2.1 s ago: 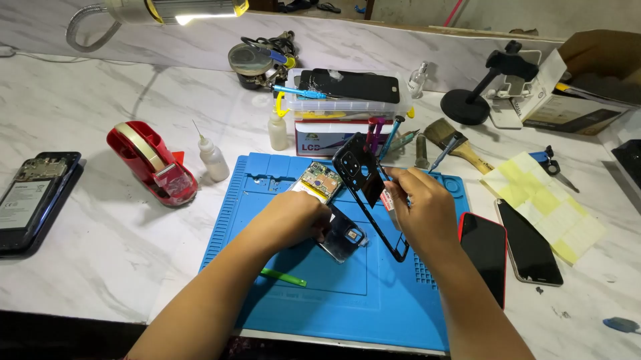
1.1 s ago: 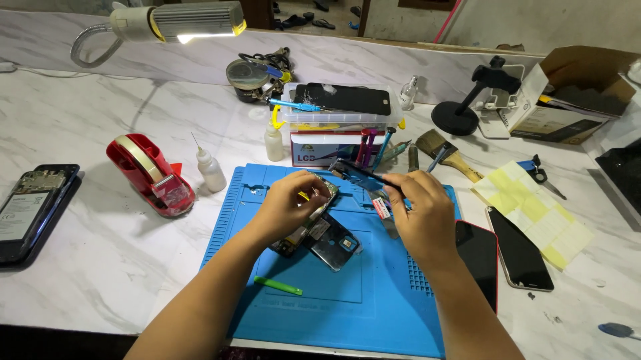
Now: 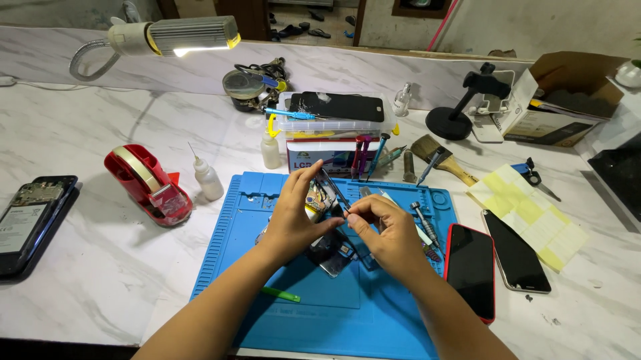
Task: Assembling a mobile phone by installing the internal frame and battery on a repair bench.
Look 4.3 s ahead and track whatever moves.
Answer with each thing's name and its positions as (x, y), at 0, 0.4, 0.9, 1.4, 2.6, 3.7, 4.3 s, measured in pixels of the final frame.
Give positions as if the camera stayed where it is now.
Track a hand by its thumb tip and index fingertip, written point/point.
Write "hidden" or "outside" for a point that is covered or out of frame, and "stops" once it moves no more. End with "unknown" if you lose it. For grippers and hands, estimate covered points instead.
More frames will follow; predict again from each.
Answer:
black phone midframe: (347, 214) (333, 239) (306, 255) (280, 244) (282, 245) (278, 244) (316, 246)
left hand: (341, 220)/(322, 161) (334, 217)/(331, 167) (333, 244)/(329, 174) (308, 240)/(336, 178) (309, 238)/(338, 181) (308, 236)/(336, 181) (329, 231)/(310, 158)
right hand: (351, 212)/(347, 215) (352, 219)/(345, 220) (349, 224)/(346, 229) (341, 229)/(329, 237) (333, 237)/(330, 241) (334, 238)/(329, 238) (342, 223)/(342, 230)

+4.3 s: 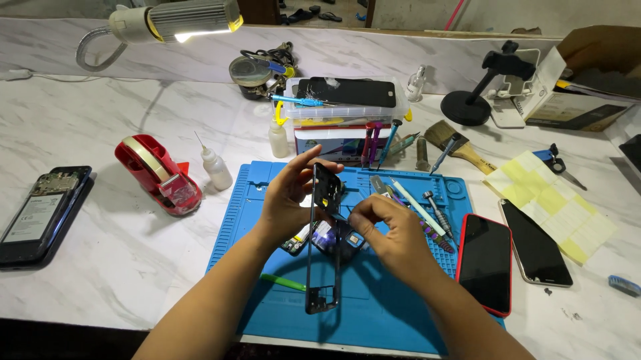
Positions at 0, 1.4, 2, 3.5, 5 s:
black phone midframe: (324, 238) (357, 254) (359, 256) (347, 255) (349, 229)
left hand: (338, 223)/(318, 147) (360, 226)/(338, 209) (361, 227)/(340, 212) (353, 221)/(319, 183) (351, 209)/(322, 165)
right hand: (351, 214)/(351, 222) (352, 215)/(362, 233) (355, 217)/(367, 236) (365, 205)/(354, 220) (362, 211)/(346, 207)

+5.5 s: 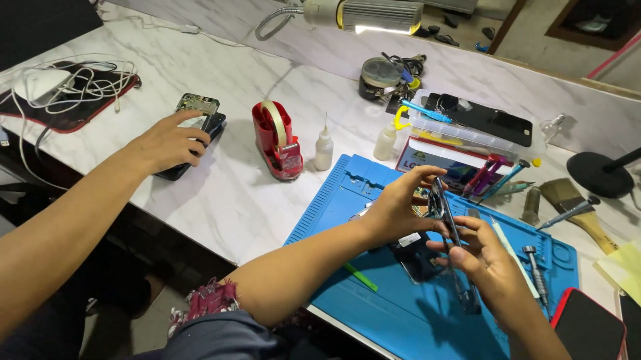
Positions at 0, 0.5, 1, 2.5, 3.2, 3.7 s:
black phone midframe: (454, 243) (472, 241) (486, 235) (486, 235) (487, 224) (474, 220)
left hand: (447, 232)/(445, 175) (436, 229)/(444, 165) (411, 225)/(408, 196) (416, 201)/(414, 190) (430, 188)/(409, 197) outside
right hand: (452, 242)/(447, 219) (479, 238)/(450, 225) (514, 233)/(467, 218) (521, 233)/(477, 209) (517, 224)/(484, 204) (492, 223)/(469, 208)

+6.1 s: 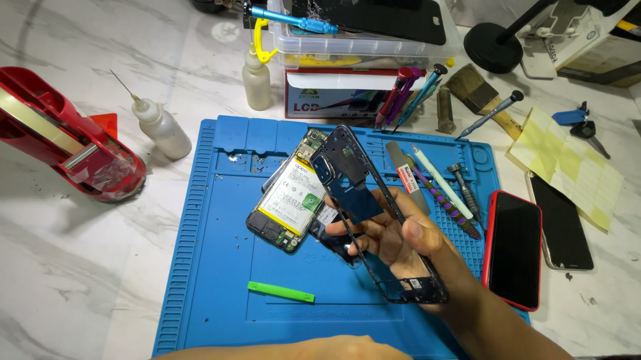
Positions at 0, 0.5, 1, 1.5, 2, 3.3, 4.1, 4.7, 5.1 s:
black phone midframe: (377, 214) (377, 216) (398, 219) (415, 187) (410, 186) (407, 197) (395, 198) (394, 201) (397, 214)
red tape dispenser: (62, 135) (62, 135) (62, 135) (62, 135) (62, 135) (69, 155) (43, 166) stops
right hand: (405, 224)/(356, 187) (409, 227)/(357, 186) (428, 226)/(374, 182) (436, 187)/(398, 161) (432, 178)/(402, 167) (426, 190)/(401, 174) (415, 197)/(387, 182) (412, 205)/(382, 183) (431, 215)/(381, 187)

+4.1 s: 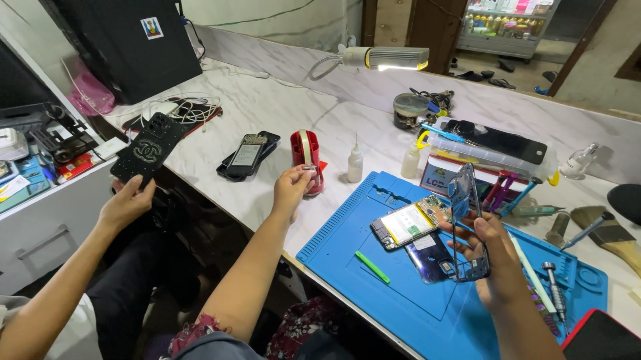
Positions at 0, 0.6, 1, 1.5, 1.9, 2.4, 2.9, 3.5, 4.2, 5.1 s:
black phone midframe: (468, 223) (466, 224) (464, 227) (469, 223) (474, 222) (494, 218) (493, 220) (492, 225) (490, 227) (484, 224)
left hand: (311, 172)/(315, 172) (308, 178)/(306, 182) (364, 173)/(362, 160) (440, 172)/(440, 169) (445, 185)/(446, 179) (454, 197)/(454, 197) (448, 195)/(450, 201) (449, 203)/(449, 209) (452, 209)/(455, 217) (453, 211)/(449, 214)
right hand: (478, 220)/(467, 216) (475, 224)/(464, 217) (481, 225)/(461, 215) (475, 229)/(468, 212) (493, 226)/(473, 209) (532, 224)/(497, 200) (534, 227)/(492, 199) (523, 223)/(485, 203) (522, 226)/(487, 211) (512, 224)/(473, 203)

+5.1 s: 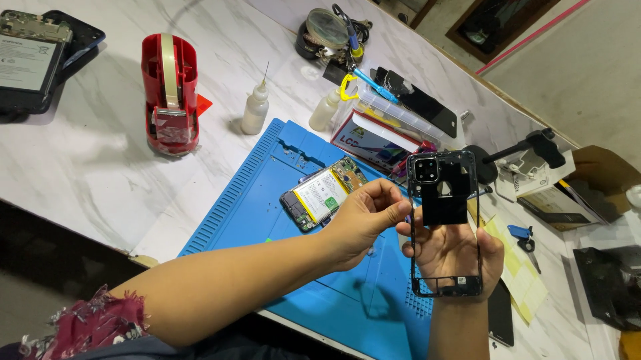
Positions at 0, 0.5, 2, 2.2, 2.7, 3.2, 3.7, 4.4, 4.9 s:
black phone midframe: (445, 224) (450, 223) (449, 233) (447, 237) (442, 238) (445, 247) (449, 243) (457, 249) (435, 236)
left hand: (409, 204)/(399, 203) (414, 206)/(407, 193) (417, 212)/(420, 205) (416, 218)/(416, 213) (398, 216)/(399, 215) (398, 214)/(408, 226) (402, 205)/(406, 221) (428, 238)/(427, 231) (425, 229)/(424, 224)
right hand: (479, 231)/(433, 197) (485, 233)/(441, 192) (495, 245)/(451, 220) (495, 244)/(448, 219) (497, 240)/(454, 223) (488, 249)/(465, 217) (500, 251)/(466, 232) (491, 245)/(461, 231) (455, 230)/(440, 227)

